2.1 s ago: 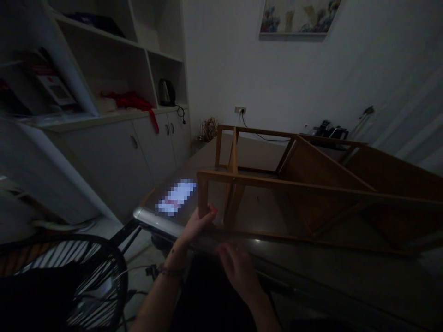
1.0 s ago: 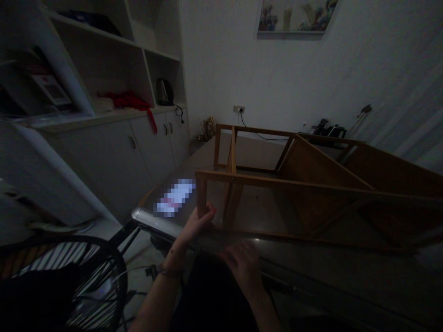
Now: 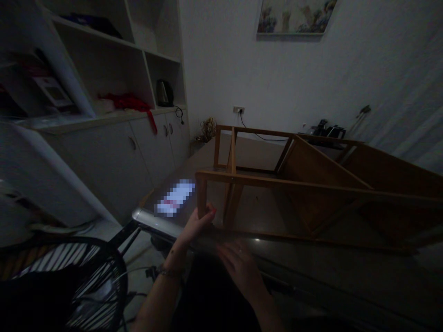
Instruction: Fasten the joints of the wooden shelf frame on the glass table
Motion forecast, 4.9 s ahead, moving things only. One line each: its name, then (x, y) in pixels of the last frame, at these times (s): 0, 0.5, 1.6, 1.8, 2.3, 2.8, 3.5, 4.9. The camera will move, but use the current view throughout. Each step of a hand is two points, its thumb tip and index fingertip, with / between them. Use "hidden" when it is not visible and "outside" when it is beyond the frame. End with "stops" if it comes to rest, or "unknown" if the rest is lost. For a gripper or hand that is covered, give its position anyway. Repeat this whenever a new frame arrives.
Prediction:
right hand: (221, 254)/(215, 247) (222, 253)/(215, 249) (221, 248)/(215, 238) (224, 250)/(216, 238) (224, 253)/(217, 245) (222, 252)/(214, 247) (222, 255)/(214, 250) (221, 254)/(217, 252)

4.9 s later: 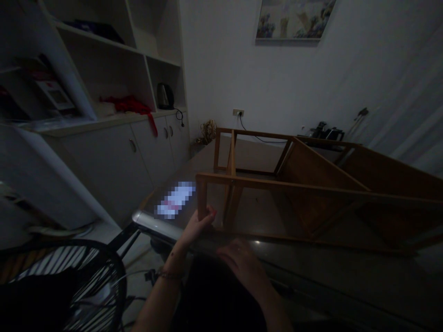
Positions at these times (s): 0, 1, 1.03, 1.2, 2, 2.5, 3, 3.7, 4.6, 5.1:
right hand: (221, 256)/(217, 254) (225, 254)/(220, 253) (225, 254)/(220, 253) (223, 253)/(219, 254) (218, 249)/(214, 252) (219, 252)/(215, 251) (223, 250)/(217, 244) (225, 255)/(223, 253) (224, 252)/(228, 253) (224, 252)/(223, 252)

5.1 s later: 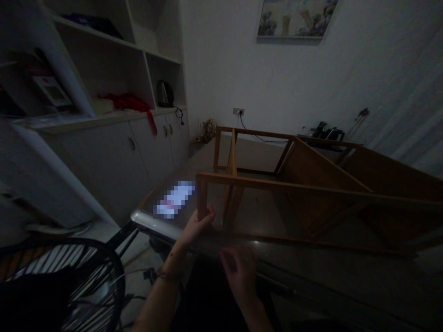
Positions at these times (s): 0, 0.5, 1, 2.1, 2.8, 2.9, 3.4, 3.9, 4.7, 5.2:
right hand: (223, 252)/(223, 252) (220, 253)/(215, 253) (216, 252)/(216, 255) (221, 255)/(216, 250) (224, 253)/(230, 257) (224, 253)/(229, 254) (226, 253)/(230, 255) (224, 253)/(222, 252) (218, 256)/(214, 255) (216, 258)/(215, 257)

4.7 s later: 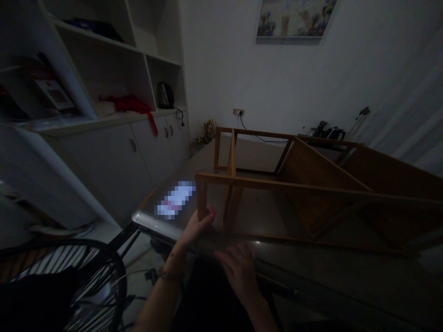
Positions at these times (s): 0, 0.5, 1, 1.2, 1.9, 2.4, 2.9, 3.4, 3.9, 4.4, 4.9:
right hand: (218, 257)/(214, 255) (216, 258)/(216, 257) (220, 255)/(214, 249) (222, 256)/(217, 252) (229, 256)/(216, 248) (225, 255)/(217, 251) (216, 256)/(219, 256) (214, 252)/(217, 252) (224, 251)/(222, 257) (220, 258)/(215, 255) (224, 255)/(218, 247)

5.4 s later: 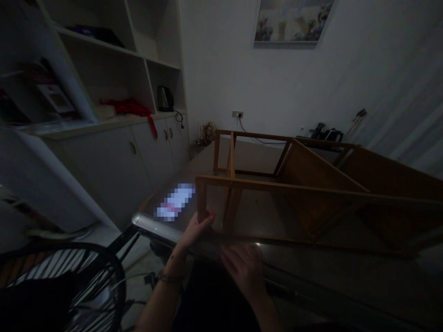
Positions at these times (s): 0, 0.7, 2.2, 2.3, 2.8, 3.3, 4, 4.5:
right hand: (225, 254)/(221, 248) (224, 253)/(224, 262) (224, 251)/(219, 251) (222, 252)/(219, 255) (221, 256)/(215, 251) (223, 256)/(222, 257) (220, 252)/(220, 258) (218, 254)/(219, 245)

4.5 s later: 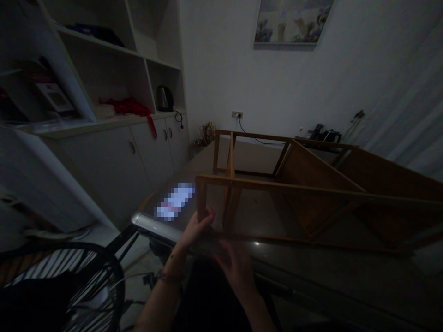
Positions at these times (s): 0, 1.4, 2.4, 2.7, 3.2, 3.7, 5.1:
right hand: (217, 253)/(218, 244) (216, 255)/(216, 254) stops

